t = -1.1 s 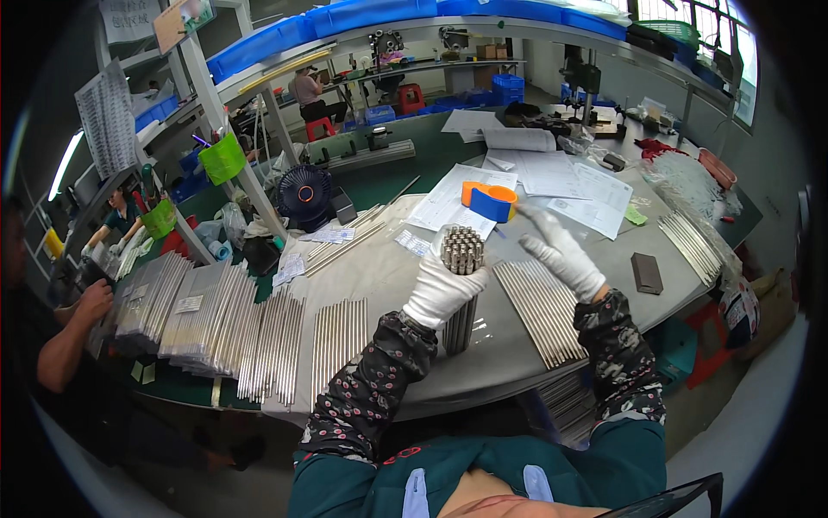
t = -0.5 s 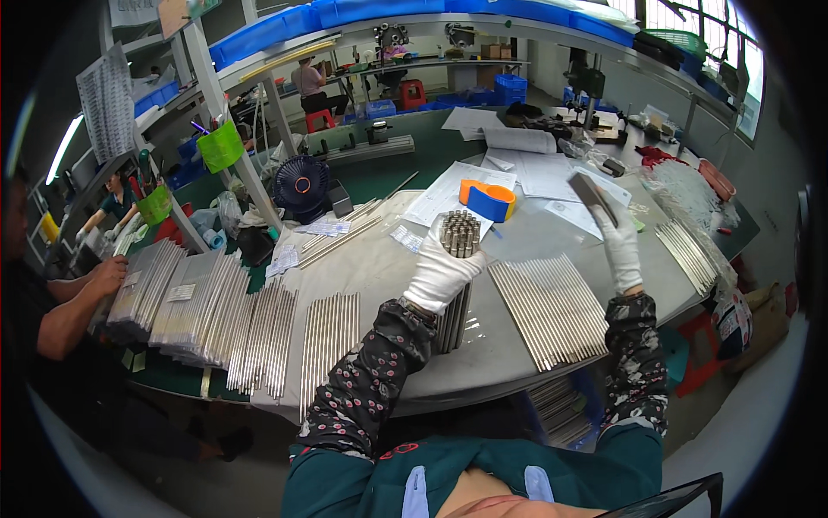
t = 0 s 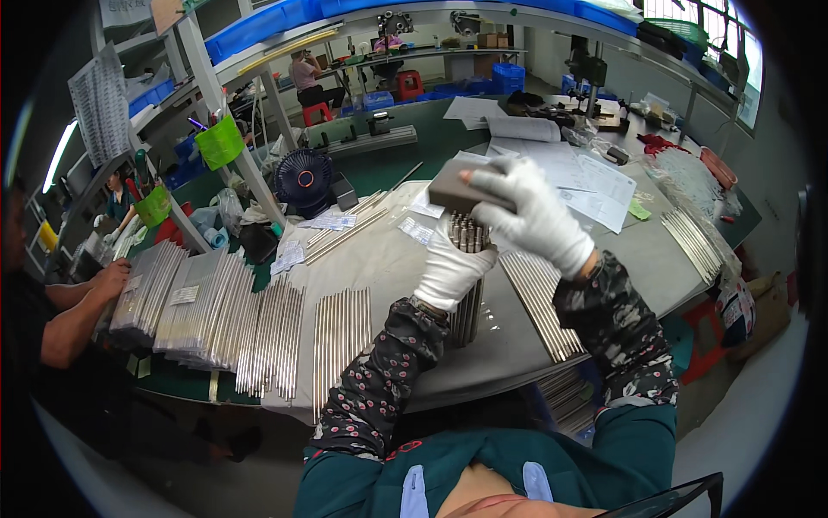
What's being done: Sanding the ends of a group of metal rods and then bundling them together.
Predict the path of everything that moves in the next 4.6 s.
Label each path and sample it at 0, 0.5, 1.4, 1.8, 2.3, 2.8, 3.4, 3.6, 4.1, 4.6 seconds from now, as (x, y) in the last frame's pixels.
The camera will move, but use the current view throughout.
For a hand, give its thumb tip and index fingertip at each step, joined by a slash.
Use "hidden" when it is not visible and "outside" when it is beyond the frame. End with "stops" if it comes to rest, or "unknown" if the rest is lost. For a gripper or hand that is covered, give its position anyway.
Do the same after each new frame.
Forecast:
dark brown sanding block: (468, 188) (458, 200) (465, 206) (615, 234) (625, 263) stops
left hand: (489, 237)/(483, 210) (497, 242)/(480, 209) (495, 250)/(481, 223) (490, 254)/(475, 233) (487, 253)/(478, 224) (472, 253)/(467, 228) (472, 255)/(465, 229) (471, 256)/(464, 233) (466, 261)/(463, 235) (462, 259)/(459, 234)
right hand: (478, 229)/(466, 188) (481, 228)/(472, 190) (487, 222)/(479, 181) (606, 239)/(620, 228) (469, 246)/(468, 222) (471, 234)/(475, 228) (464, 241)/(469, 225) stops

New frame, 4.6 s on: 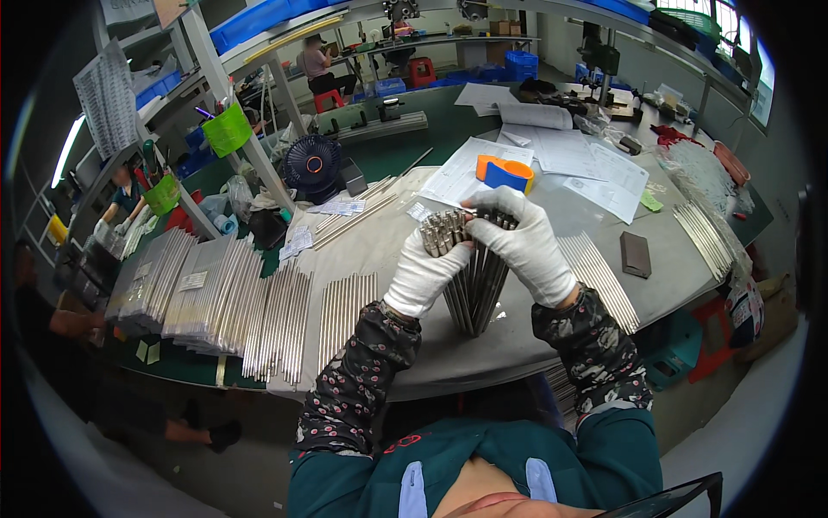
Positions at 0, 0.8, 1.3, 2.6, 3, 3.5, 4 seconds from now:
bundle of metal rods: (468, 268) (466, 269) (469, 272) (466, 279) (474, 265) (466, 255) (459, 254)
left hand: (469, 243)/(466, 218) (465, 245)/(462, 220) (469, 245)/(469, 226) (473, 261)/(470, 228) (494, 301)/(483, 240) (497, 248)/(480, 211) (487, 228)/(473, 208)
right hand: (470, 226)/(474, 214) (470, 226)/(466, 208) (462, 230)/(456, 201) (450, 237)/(450, 222) (448, 264)/(451, 192) (455, 255)/(455, 189) (621, 254)/(644, 242)

